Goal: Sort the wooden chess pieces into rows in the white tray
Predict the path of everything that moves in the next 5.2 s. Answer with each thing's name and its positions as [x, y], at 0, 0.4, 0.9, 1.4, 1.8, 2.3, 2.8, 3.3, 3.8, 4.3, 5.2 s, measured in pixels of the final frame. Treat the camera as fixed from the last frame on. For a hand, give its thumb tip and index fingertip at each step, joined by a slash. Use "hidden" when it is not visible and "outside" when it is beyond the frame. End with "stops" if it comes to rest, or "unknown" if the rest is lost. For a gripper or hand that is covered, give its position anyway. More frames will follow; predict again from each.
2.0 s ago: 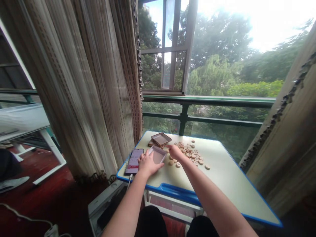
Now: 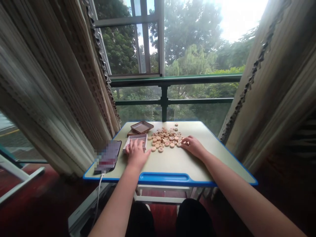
white square tray: [137, 142] [136, 142] [136, 142] [136, 139] [150, 133] [170, 160] [173, 170] stops
left hand: [149, 149]/[144, 143] [147, 148]/[144, 143] [147, 148]/[144, 144] [143, 145]/[144, 141] [148, 144]/[150, 142] [151, 154]/[153, 157] [155, 150]/[161, 146] [159, 132]/[164, 132] [168, 140]/[170, 141] stops
right hand: [181, 145]/[181, 144] [183, 146]/[181, 143] [181, 150]/[180, 148] [184, 147]/[180, 146] [183, 145]/[179, 144] [180, 138]/[176, 136] [179, 164]/[175, 152] [179, 152]/[179, 153] [183, 147]/[181, 145] [183, 143]/[183, 148] [185, 141]/[185, 145]

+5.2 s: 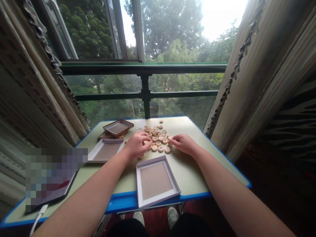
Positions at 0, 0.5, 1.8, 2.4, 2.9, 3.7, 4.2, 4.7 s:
left hand: [152, 142]/[152, 145] [147, 142]/[149, 142] [143, 139]/[143, 140] [145, 139]/[148, 139] [152, 140]/[153, 137] [156, 140]/[156, 137] [153, 142]/[152, 141] [152, 144]/[154, 143]
right hand: [170, 140]/[170, 144] [172, 139]/[170, 138] [166, 136]/[164, 136] [163, 142]/[160, 141] [160, 138]/[156, 135] [160, 134]/[158, 133] [159, 142]/[157, 140] [157, 143]/[154, 142]

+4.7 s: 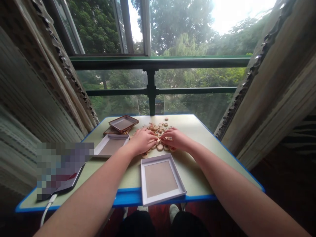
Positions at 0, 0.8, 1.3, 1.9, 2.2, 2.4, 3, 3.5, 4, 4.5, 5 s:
left hand: [157, 142]/[159, 140] [153, 143]/[156, 144] [148, 152]/[139, 154] [149, 143]/[137, 149] [156, 140]/[147, 148] [152, 136]/[145, 144] [154, 138]/[148, 145] [155, 138]/[148, 146] [152, 135]/[149, 141] stops
right hand: [162, 141]/[160, 139] [160, 143]/[158, 142] [161, 154]/[159, 150] [162, 148]/[161, 148] [160, 149]/[161, 147] [161, 146]/[162, 147] [160, 142]/[160, 141] [161, 137]/[165, 144] [170, 133]/[168, 133] [164, 135]/[166, 140] [169, 132]/[168, 130]

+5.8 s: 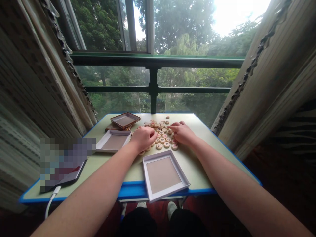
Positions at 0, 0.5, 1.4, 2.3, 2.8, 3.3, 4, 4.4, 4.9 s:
left hand: [157, 133]/[151, 139] [157, 133]/[152, 139] [148, 133]/[151, 132] [153, 136]/[153, 136] [152, 138]/[152, 136] [149, 137]/[152, 139] [154, 133]/[155, 132] stops
right hand: [174, 132]/[167, 128] [167, 133]/[167, 132] [171, 130]/[166, 130] [169, 130]/[166, 132] [169, 129]/[167, 131] stops

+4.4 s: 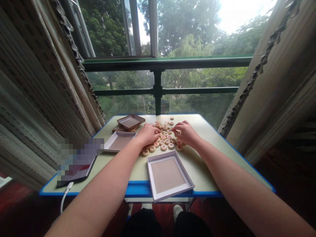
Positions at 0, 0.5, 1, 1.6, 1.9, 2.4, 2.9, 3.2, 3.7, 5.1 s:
left hand: [160, 134]/[160, 133] [158, 134]/[159, 133] [157, 132]/[161, 132] [146, 136]/[151, 133] [141, 139]/[144, 134] [137, 135]/[143, 133] [142, 133]/[141, 133] [137, 134]/[140, 134] [133, 133]/[139, 132] [143, 132]/[145, 129]

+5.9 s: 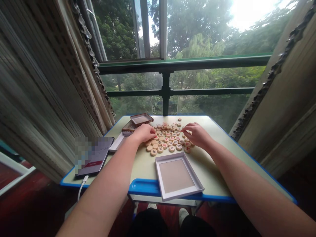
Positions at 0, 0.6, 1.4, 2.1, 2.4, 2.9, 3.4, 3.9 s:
brown box lid: [141, 119] [141, 119] [141, 119] [141, 119] [141, 119] [135, 118] [132, 119] [132, 119]
left hand: [155, 136]/[155, 136] [152, 134]/[156, 134] [158, 133]/[159, 132] [157, 133]/[161, 133] [151, 127]/[156, 126] [144, 124]/[145, 124] [158, 132]/[154, 133] [153, 131]/[157, 131]
right hand: [184, 131]/[180, 133] [185, 131]/[181, 133] [185, 132]/[182, 133] [186, 130]/[183, 132] [186, 131]/[182, 133] [183, 133]/[179, 135] [167, 128]/[163, 121] [162, 128]/[162, 126]

